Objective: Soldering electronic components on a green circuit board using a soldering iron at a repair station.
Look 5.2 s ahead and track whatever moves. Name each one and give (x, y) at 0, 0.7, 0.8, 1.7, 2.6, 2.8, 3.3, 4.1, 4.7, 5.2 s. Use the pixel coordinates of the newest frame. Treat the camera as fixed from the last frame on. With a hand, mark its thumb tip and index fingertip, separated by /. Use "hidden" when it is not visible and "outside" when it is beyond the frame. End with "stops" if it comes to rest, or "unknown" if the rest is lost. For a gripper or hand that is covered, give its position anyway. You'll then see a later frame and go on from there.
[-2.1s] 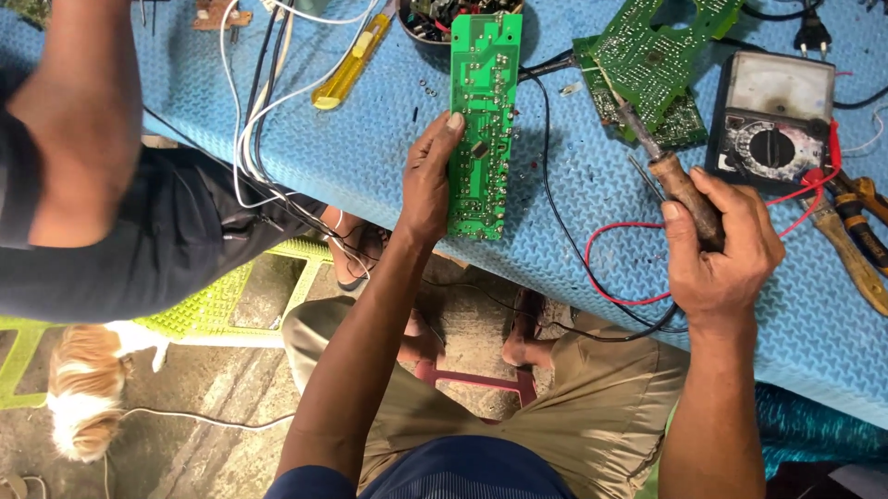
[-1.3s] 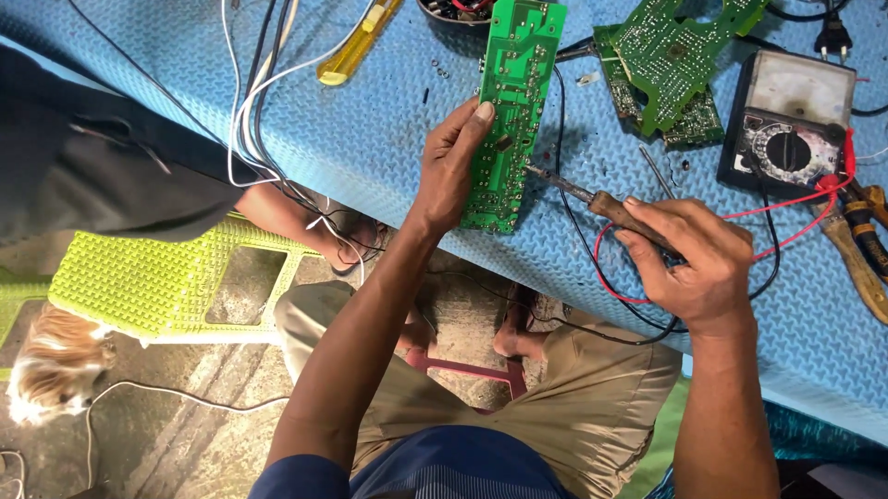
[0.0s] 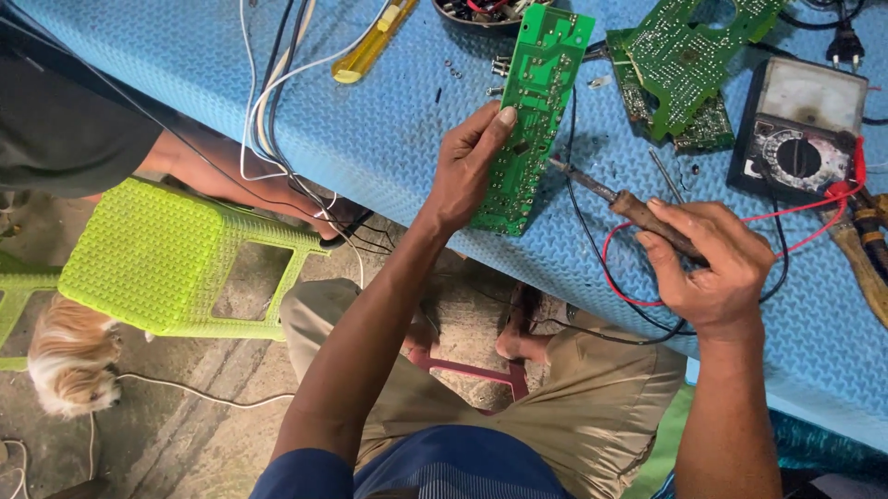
long green circuit board: (529, 121) (539, 129) (539, 129) (550, 147) (363, 146) (359, 155) (400, 167) (446, 142) (452, 160) (454, 162)
wooden-handled soldering iron: (626, 205) (630, 191) (628, 189) (685, 162) (642, 138) (645, 127) (704, 150) (630, 172) (563, 149) (562, 142)
left hand: (510, 115)/(498, 149) (522, 124)/(520, 154) (523, 126)/(529, 150) (541, 132)/(544, 151) (339, 144)/(354, 127) (333, 151)/(346, 136) (379, 145)/(393, 134) (431, 116)/(439, 109) (438, 135)/(449, 139) (440, 140)/(449, 135)
right hand: (645, 229)/(655, 206) (637, 219)/(658, 195) (635, 220)/(656, 194) (690, 196)/(717, 174) (637, 183)/(628, 180) (635, 178)/(629, 171) (690, 203)/(680, 188) (690, 200)/(628, 170) (631, 173)/(558, 146) (599, 149)/(559, 140)

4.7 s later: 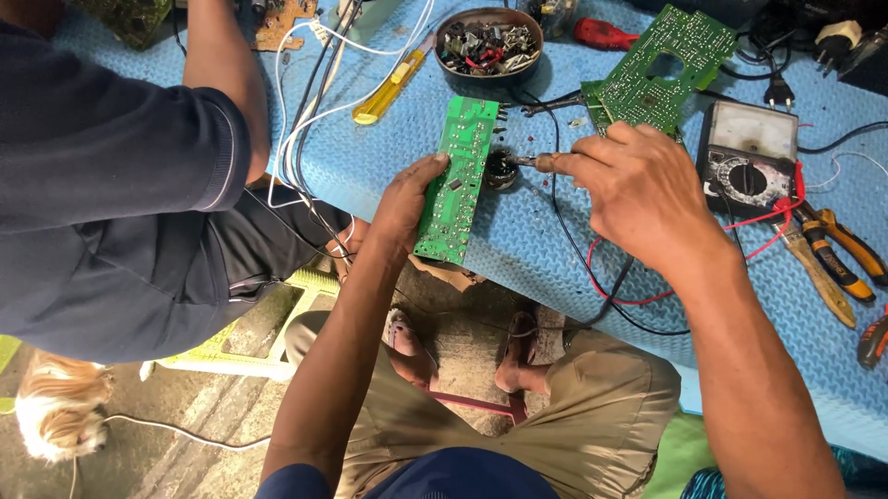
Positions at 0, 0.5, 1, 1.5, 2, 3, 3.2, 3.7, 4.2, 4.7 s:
long green circuit board: (458, 180) (459, 182) (455, 171) (458, 171) (464, 164) (466, 170) (467, 171) (465, 170) (467, 166) (472, 162)
wooden-handled soldering iron: (552, 164) (552, 159) (552, 161) (552, 164) (571, 170) (545, 161) (542, 162) (542, 161) (542, 165) (591, 172)
left hand: (447, 159)/(456, 163) (449, 163)/(455, 161) (443, 152)/(449, 147) (445, 153)/(444, 150) (448, 148)/(462, 158) (451, 154)/(463, 155) (452, 155)/(464, 157) (455, 151)/(465, 154) (454, 146)/(460, 147) (457, 151)/(476, 160)
right hand: (609, 182)/(548, 160) (582, 165)/(549, 157) (609, 183)/(548, 158) (602, 192)/(546, 157) (618, 194)/(588, 169) (578, 172)/(538, 161) (579, 172)/(554, 160) (559, 173)/(551, 167) (561, 183)/(555, 167) (628, 192)/(607, 174)

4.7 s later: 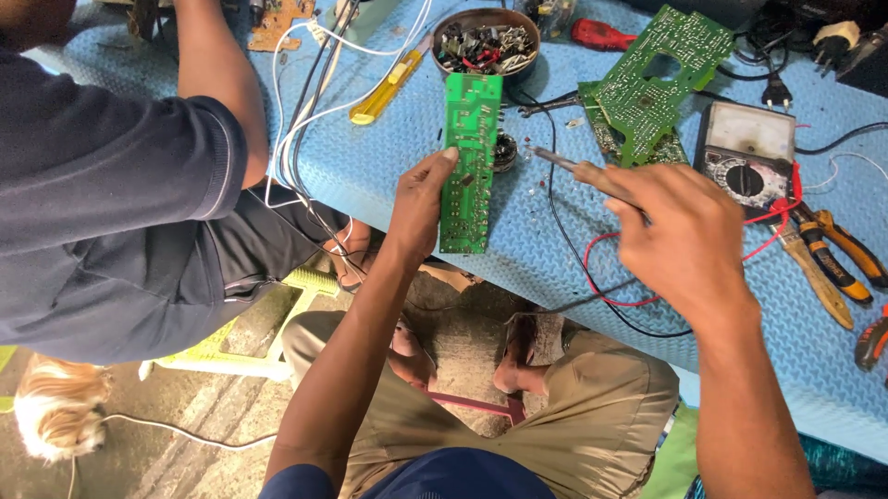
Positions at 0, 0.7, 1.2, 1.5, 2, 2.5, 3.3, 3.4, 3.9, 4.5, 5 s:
long green circuit board: (469, 164) (501, 168) (520, 179) stops
wooden-handled soldering iron: (588, 175) (617, 204) (610, 202) (601, 207) stops
left hand: (454, 153)/(473, 162) (491, 159)/(500, 176) (515, 168)/(524, 178) (511, 164)/(517, 186) (511, 171)/(519, 185) (512, 170)/(522, 184) (510, 170)/(519, 185) (509, 169)/(518, 186) (510, 168)/(507, 193) (512, 167)/(497, 193) (510, 170)/(509, 191)
right hand: (626, 195)/(604, 177) (642, 222)/(643, 205) (637, 222)/(638, 205) (627, 227)/(629, 210) (621, 226)/(623, 210) stops

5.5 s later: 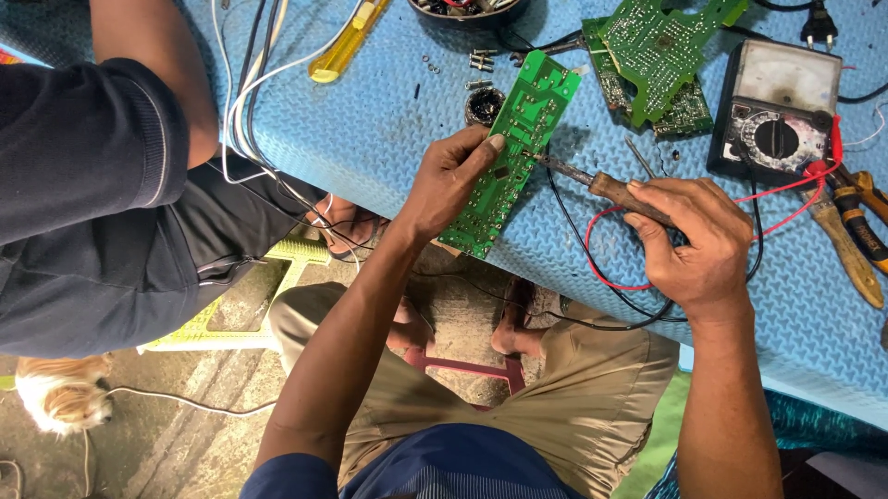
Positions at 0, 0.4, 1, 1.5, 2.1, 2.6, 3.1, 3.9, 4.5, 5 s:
left hand: (501, 141)/(498, 168) (499, 139)/(483, 171) (497, 138)/(478, 170) (497, 139)/(476, 167) (500, 141)/(480, 173) (499, 145)/(504, 167) (501, 144)/(509, 164) (501, 144)/(515, 155) (503, 142)/(517, 152) (502, 143)/(518, 145)

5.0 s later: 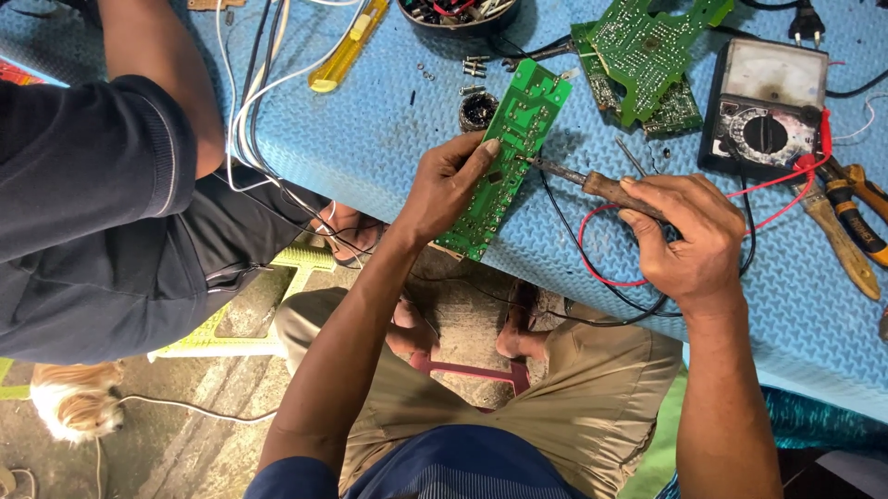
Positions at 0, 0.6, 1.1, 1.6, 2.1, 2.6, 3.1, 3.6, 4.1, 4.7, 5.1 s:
left hand: (494, 145)/(511, 146) (494, 148)/(513, 143) (495, 145)/(513, 150) (498, 146)/(489, 172) (497, 148)/(502, 168) (502, 145)/(497, 173) (501, 145)/(502, 168) (502, 149)/(512, 161) (501, 149)/(511, 162) (501, 149)/(502, 171) (503, 152)/(510, 158)

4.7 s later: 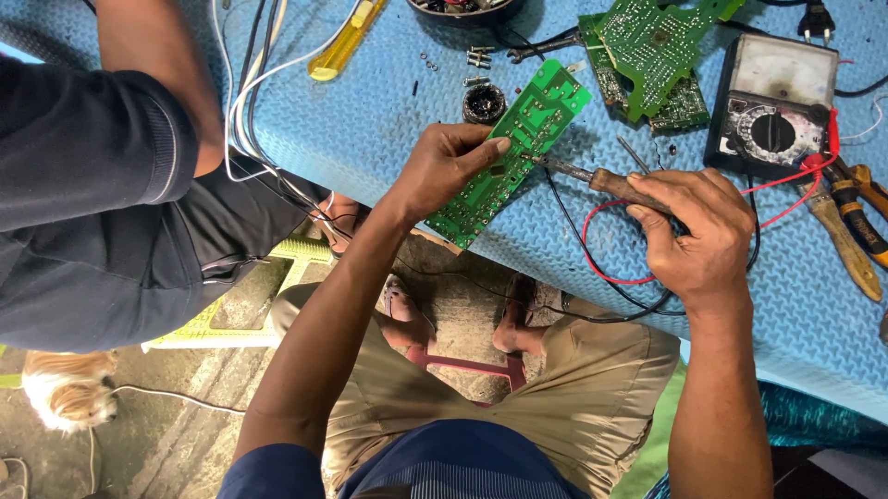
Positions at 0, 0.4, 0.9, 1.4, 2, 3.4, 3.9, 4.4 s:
left hand: (507, 143)/(507, 165) (509, 145)/(516, 152) (509, 146)/(515, 155) (507, 146)/(515, 148) (507, 137)/(514, 143) (507, 140)/(514, 149) stops

